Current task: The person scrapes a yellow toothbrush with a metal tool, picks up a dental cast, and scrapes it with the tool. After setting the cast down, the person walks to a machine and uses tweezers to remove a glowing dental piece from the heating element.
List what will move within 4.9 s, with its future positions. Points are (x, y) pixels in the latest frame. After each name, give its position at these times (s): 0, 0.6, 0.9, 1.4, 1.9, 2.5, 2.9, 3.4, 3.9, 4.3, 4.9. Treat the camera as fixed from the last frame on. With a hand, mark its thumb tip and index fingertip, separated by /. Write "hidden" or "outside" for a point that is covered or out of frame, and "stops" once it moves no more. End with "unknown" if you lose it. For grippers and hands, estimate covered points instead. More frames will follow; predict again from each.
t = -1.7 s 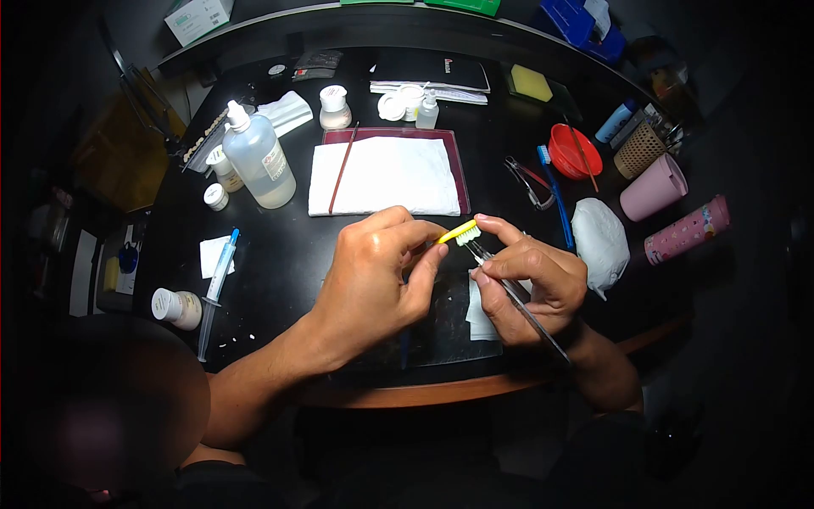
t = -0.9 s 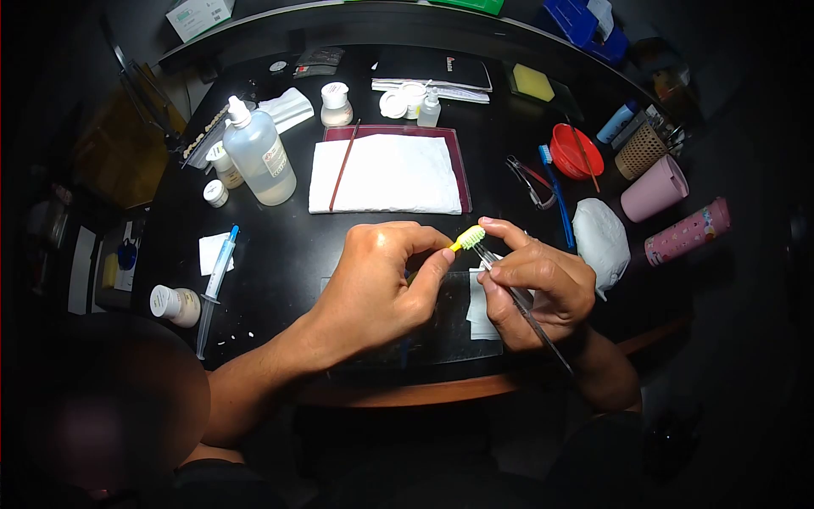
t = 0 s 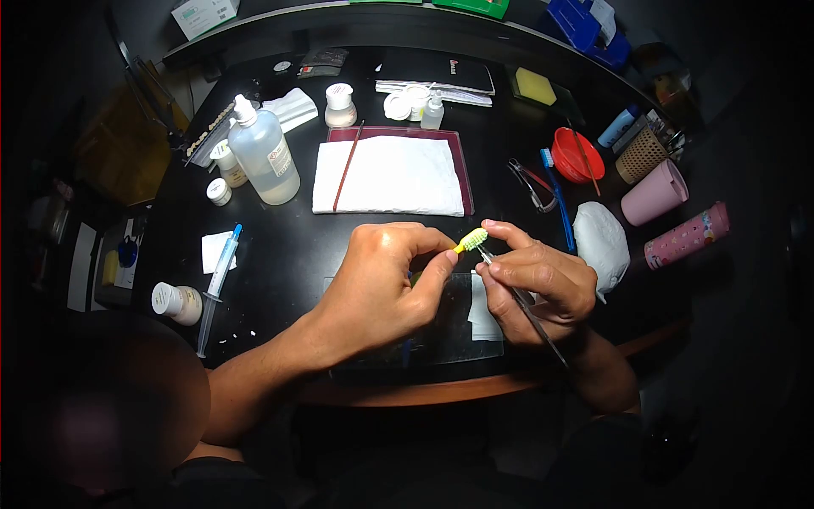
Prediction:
left hand: (448, 260)/(452, 254) (449, 259)/(453, 253) (449, 259)/(454, 253) (450, 259)/(452, 255) (450, 259)/(454, 252) (446, 255)/(453, 242) (448, 250)/(457, 235) (448, 251)/(458, 233) unknown
right hand: (492, 273)/(491, 270) (495, 272)/(494, 269) (497, 270)/(497, 268) (501, 269)/(500, 270) (498, 271)/(499, 268) (507, 274)/(508, 270) (510, 277)/(509, 277) (508, 279)/(509, 280) (503, 277)/(503, 276) (505, 278)/(506, 278) (510, 275)/(510, 278)

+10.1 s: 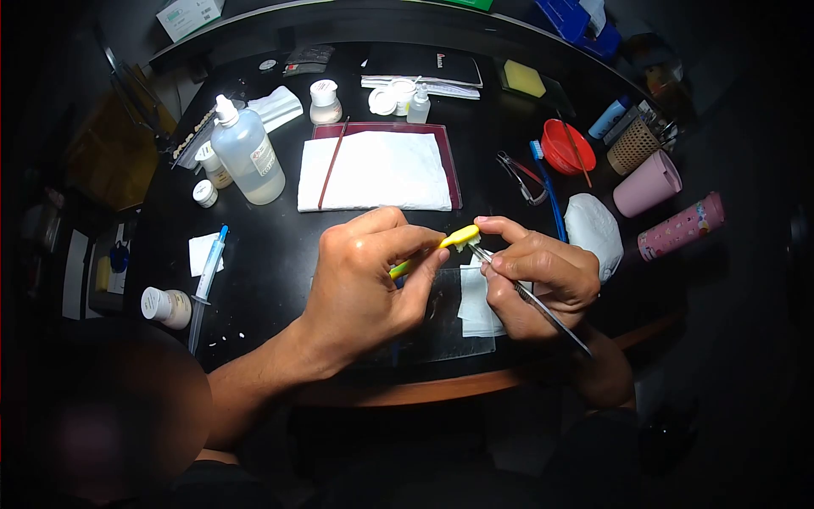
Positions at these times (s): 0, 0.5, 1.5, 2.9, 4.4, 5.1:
slim metal tool: (529, 296) (531, 297) (519, 307) (518, 312) (538, 293) (524, 304)

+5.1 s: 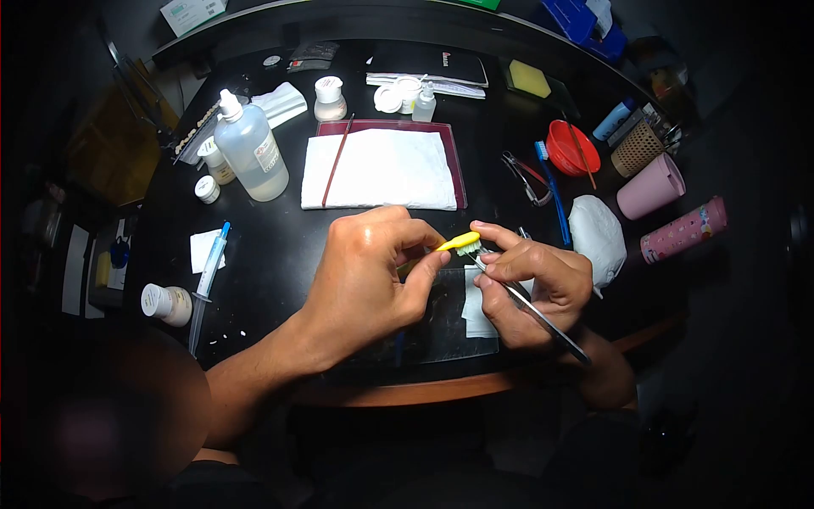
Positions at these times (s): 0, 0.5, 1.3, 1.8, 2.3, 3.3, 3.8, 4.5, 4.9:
right hand: (493, 280)/(493, 278) (497, 281)/(497, 280) (500, 278)/(503, 278) (500, 280)/(502, 277) (507, 281)/(510, 281) (504, 278)/(506, 277) (502, 273)/(507, 277) (495, 278)/(498, 278) (500, 282)/(504, 284)

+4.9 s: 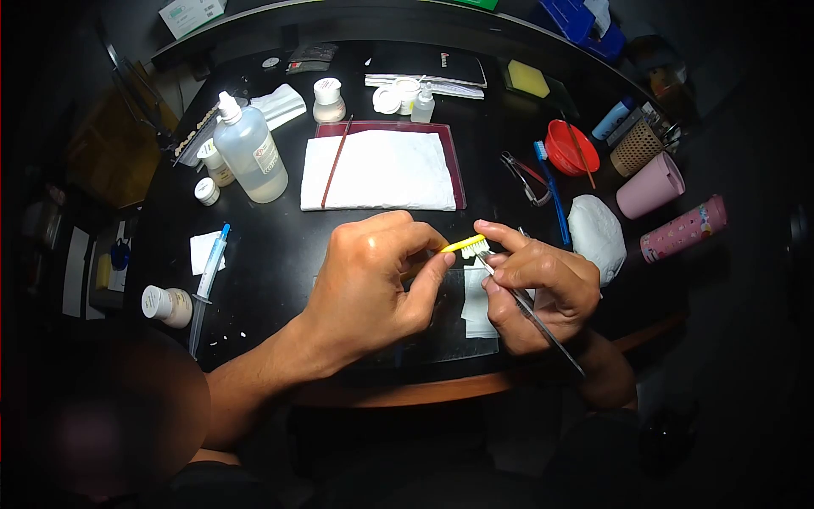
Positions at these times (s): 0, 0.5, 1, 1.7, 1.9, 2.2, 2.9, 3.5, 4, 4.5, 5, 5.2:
right hand: (498, 283)/(502, 284) (502, 278)/(505, 277) (509, 282)/(512, 281) (511, 278)/(511, 280) (514, 283)/(515, 281) stops

